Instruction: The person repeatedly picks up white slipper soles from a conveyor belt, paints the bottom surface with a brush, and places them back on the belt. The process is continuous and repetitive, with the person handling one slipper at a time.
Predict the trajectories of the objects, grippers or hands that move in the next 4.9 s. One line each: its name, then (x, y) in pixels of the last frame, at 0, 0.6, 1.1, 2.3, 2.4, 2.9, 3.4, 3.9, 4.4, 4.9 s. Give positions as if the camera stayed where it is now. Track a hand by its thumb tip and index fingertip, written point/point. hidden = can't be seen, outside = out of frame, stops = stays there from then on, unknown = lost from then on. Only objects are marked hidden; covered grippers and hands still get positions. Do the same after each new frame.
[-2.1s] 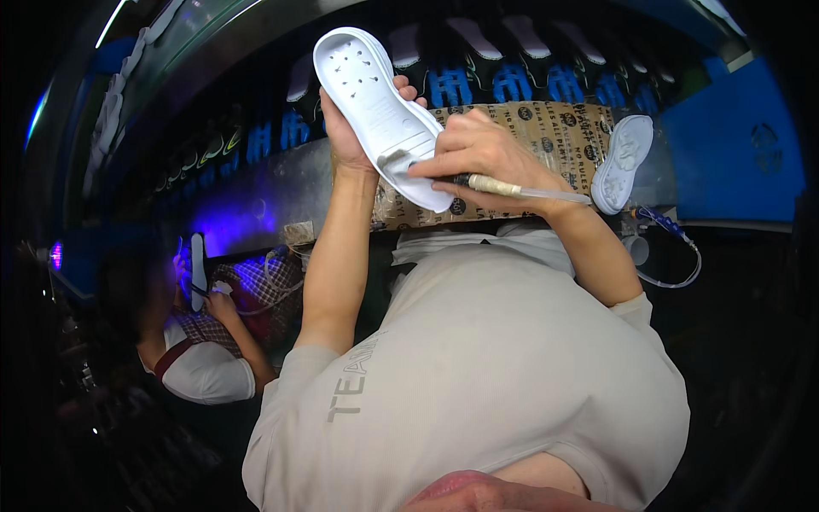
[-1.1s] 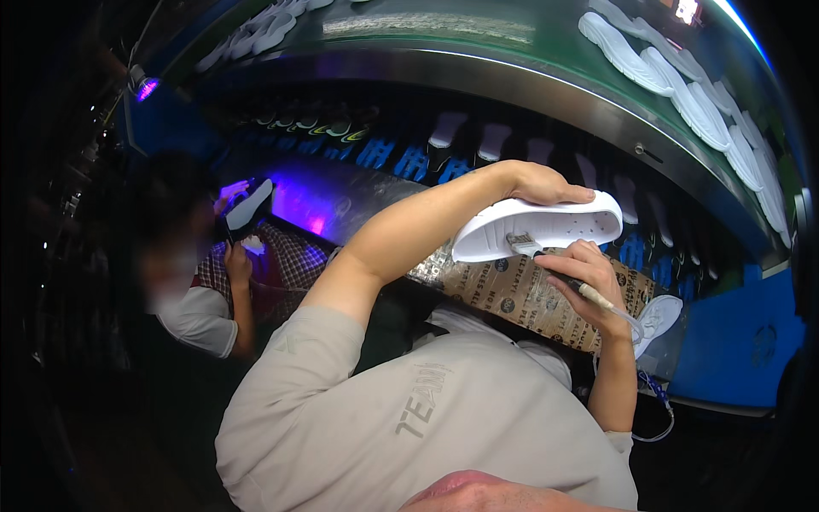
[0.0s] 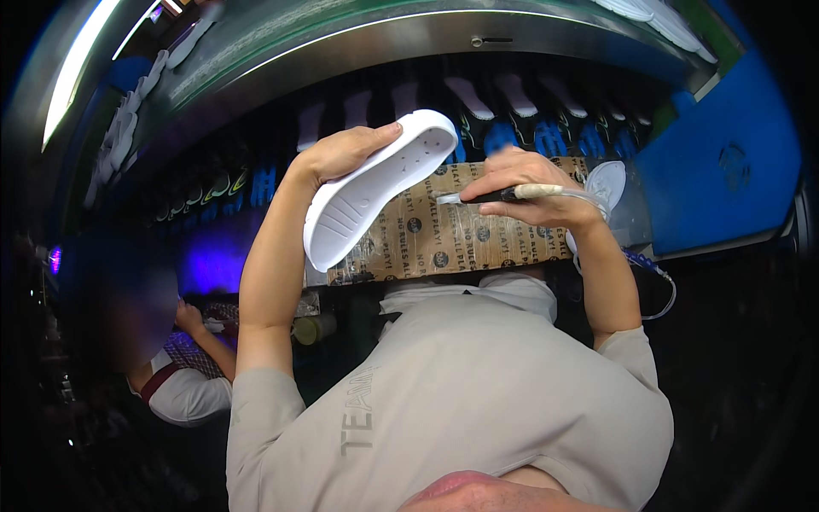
glue brush with tube: (504, 195) (500, 197) (493, 221) (510, 186) (516, 180) (439, 180) (434, 214) (431, 249) (443, 257) (461, 236)
white slipper sole: (376, 187) outside stops
white slipper sole: hidden hidden hidden (276, 121) (336, 188) (420, 232) (403, 211) (372, 176) (365, 141) (435, 148)
left hand: (402, 127)/(396, 141) (281, 13)/(264, 15) (189, 60)/(182, 47) (231, 148)/(251, 120) (294, 170)/(321, 145) (375, 191)/(420, 180) (362, 173)/(400, 155) (324, 144)/(379, 128) (308, 85)/(378, 72) (438, 70)/(458, 99)
right hand: (479, 219)/(464, 198) (485, 203)/(480, 184) (482, 225)/(477, 207) (497, 186)/(493, 176) (503, 177)/(498, 168) (423, 187)/(418, 170) (414, 226)/(401, 210) (415, 276)/(394, 260) (426, 292)/(402, 276) (443, 257)/(420, 241)

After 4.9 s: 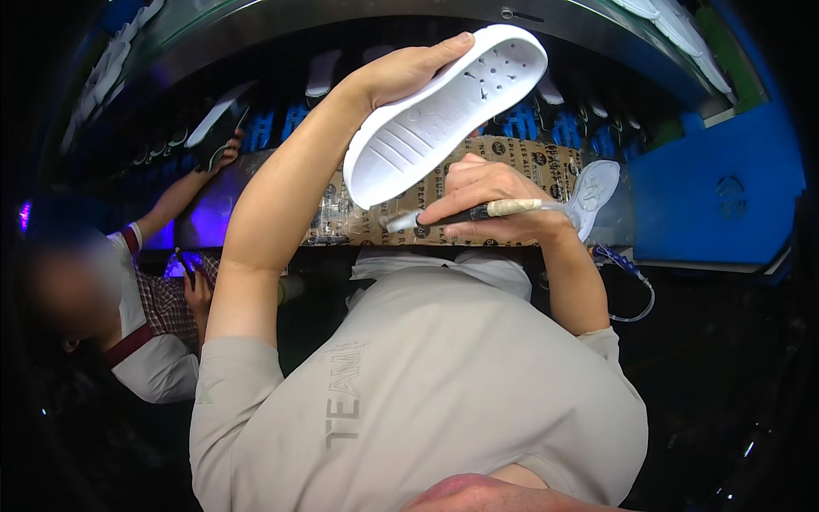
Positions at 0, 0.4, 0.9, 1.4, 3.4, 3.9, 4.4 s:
glue brush with tube: (466, 214) (511, 195) (514, 174) (527, 162) (508, 181) (511, 182) (516, 182)
white slipper sole: (442, 115) (438, 140) (406, 152) (380, 156) outside stops
white slipper sole: hidden hidden hidden hidden hidden (108, 69) (129, 52)
left hand: (470, 40)/(479, 71) (514, 87)/(484, 103) (468, 99)/(450, 116) (428, 102)/(418, 124) unknown
right hand: (444, 232)/(423, 213) (481, 212)/(464, 186) (484, 186)/(471, 165) (498, 171)/(485, 149) (502, 182)/(503, 170) (507, 186)/(507, 175) (510, 183)/(510, 173)

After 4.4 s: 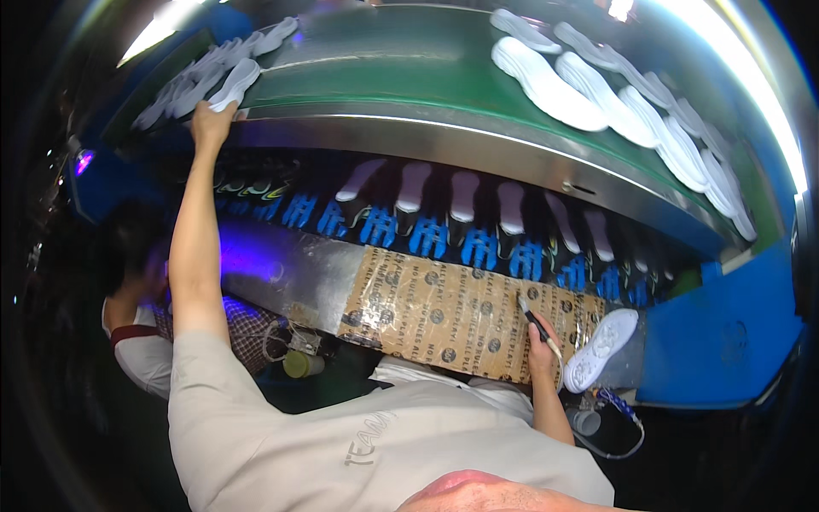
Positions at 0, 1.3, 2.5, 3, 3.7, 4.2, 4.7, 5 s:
glue brush with tube: (537, 325) (463, 311) (475, 356) (500, 342) (531, 327) (576, 303) (499, 322) (505, 319)
white slipper sole: (234, 84) (440, 317) (456, 282) (445, 298) (422, 295) (482, 152) (509, 94) (512, 81)
left hand: (234, 102)/(208, 106) (409, 261)/(448, 260) (488, 216)/(495, 242) (508, 258)/(486, 269) (481, 253)/(460, 265) (460, 46)/(493, 74) (482, 84)/(445, 55) (488, 64)/(458, 39)
right hand: (531, 325)/(534, 316) (442, 314)/(439, 297) (454, 366)/(445, 348) (478, 349)/(468, 334) (510, 331)/(500, 316) (552, 306)/(555, 283) (490, 326)/(489, 310) (496, 321)/(498, 307)

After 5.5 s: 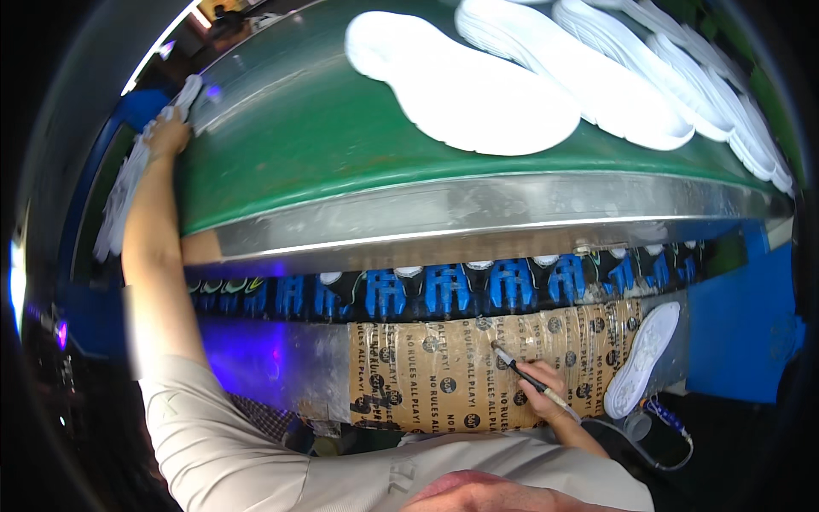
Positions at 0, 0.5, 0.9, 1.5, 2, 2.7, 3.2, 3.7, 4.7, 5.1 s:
glue brush with tube: (532, 380) (522, 367) (521, 376) (524, 361) (564, 359) (487, 395) (463, 447) (484, 482) (525, 443) (541, 426)
white slipper sole: hidden hidden (192, 90) (208, 131) (400, 391) (451, 377) (419, 362) (403, 353) (432, 364) (411, 364)
left hand: (184, 126)/(175, 110) (177, 125)/(168, 108) (178, 121)/(177, 101) (207, 182)/(185, 171) (343, 348)/(389, 326) (407, 351)/(459, 338) (372, 341)/(432, 334) (333, 323)/(423, 322) (476, 342)/(471, 341) (456, 341)/(450, 333)
right hand: (519, 382)/(518, 364) (515, 373)/(514, 356) (514, 381)/(513, 363) (513, 363)/(511, 346) (550, 361)/(547, 349) (468, 403)/(456, 390) (447, 449)/(433, 443) (460, 491)/(442, 483) (502, 446)/(483, 446) (522, 434)/(504, 428)

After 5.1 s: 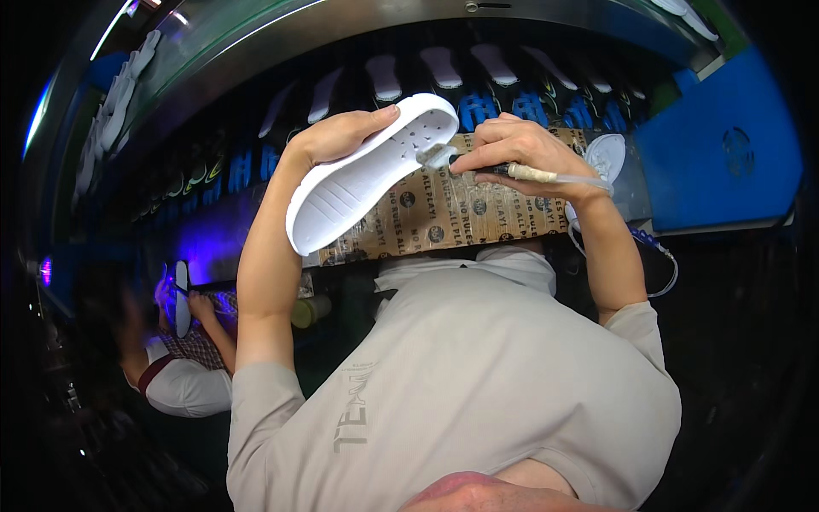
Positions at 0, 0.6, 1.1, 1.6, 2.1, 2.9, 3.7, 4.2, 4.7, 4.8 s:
glue brush with tube: (491, 168) (550, 145) (522, 185) (494, 181) (525, 159) (409, 189) (418, 221) (431, 214) (451, 196) (456, 205)
white slipper sole: (369, 173) outside outside stops
white slipper sole: hidden hidden hidden (115, 107) (194, 66) (413, 206) (359, 163) (376, 125) (392, 160) (386, 167)
left hand: (399, 107)/(398, 130) outside (147, 78)/(131, 80) (118, 126)/(103, 133) (134, 136)/(145, 110) (362, 173)/(402, 152) (308, 136)/(362, 111) (341, 70)/(407, 84) (425, 104)/(414, 124) (418, 109)/(410, 126)
right hand: (476, 185)/(454, 169) (531, 154)/(526, 128) (512, 196)/(504, 175) (478, 194)/(469, 173) (513, 164)/(507, 149) (398, 186)/(391, 171) (407, 242)/(391, 230) (423, 236)/(403, 225) (437, 213)/(413, 203) (442, 212)/(418, 202)

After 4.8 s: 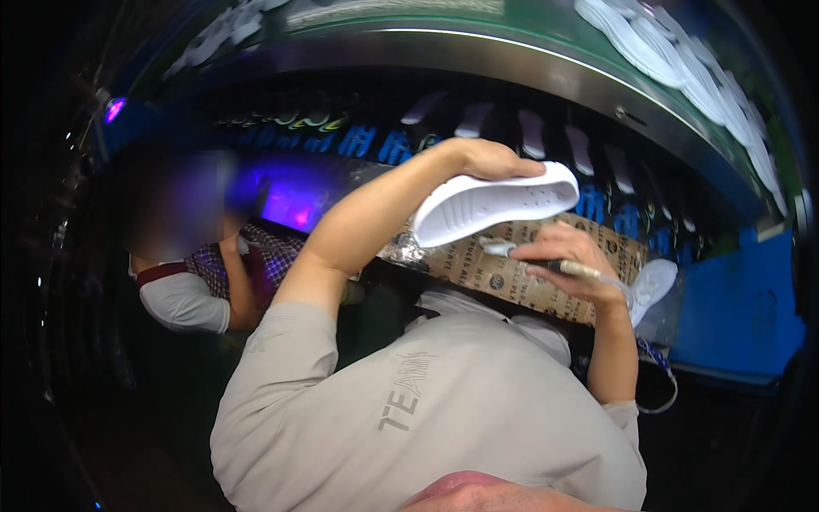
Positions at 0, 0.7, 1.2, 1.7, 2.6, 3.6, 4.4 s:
glue brush with tube: (545, 262) (583, 236) (599, 238) (564, 254) (556, 247) (550, 231) (508, 235)
white slipper sole: (494, 205) (473, 196) (573, 3) (573, 3) (573, 3) hidden hidden
white slipper sole: hidden hidden hidden (258, 18) outside (487, 247) (484, 218)
left hand: (547, 173)/(526, 182) (519, 159)/(501, 176) outside outside (372, 8)/(344, 6) (454, 195)/(506, 204) (453, 166)/(498, 168)
right hand: (530, 263)/(519, 246) (564, 246)/(557, 226) (583, 237)/(585, 217) (555, 254)/(558, 240) (552, 250)/(553, 236) (538, 231)/(536, 216) (492, 240)/(488, 222)

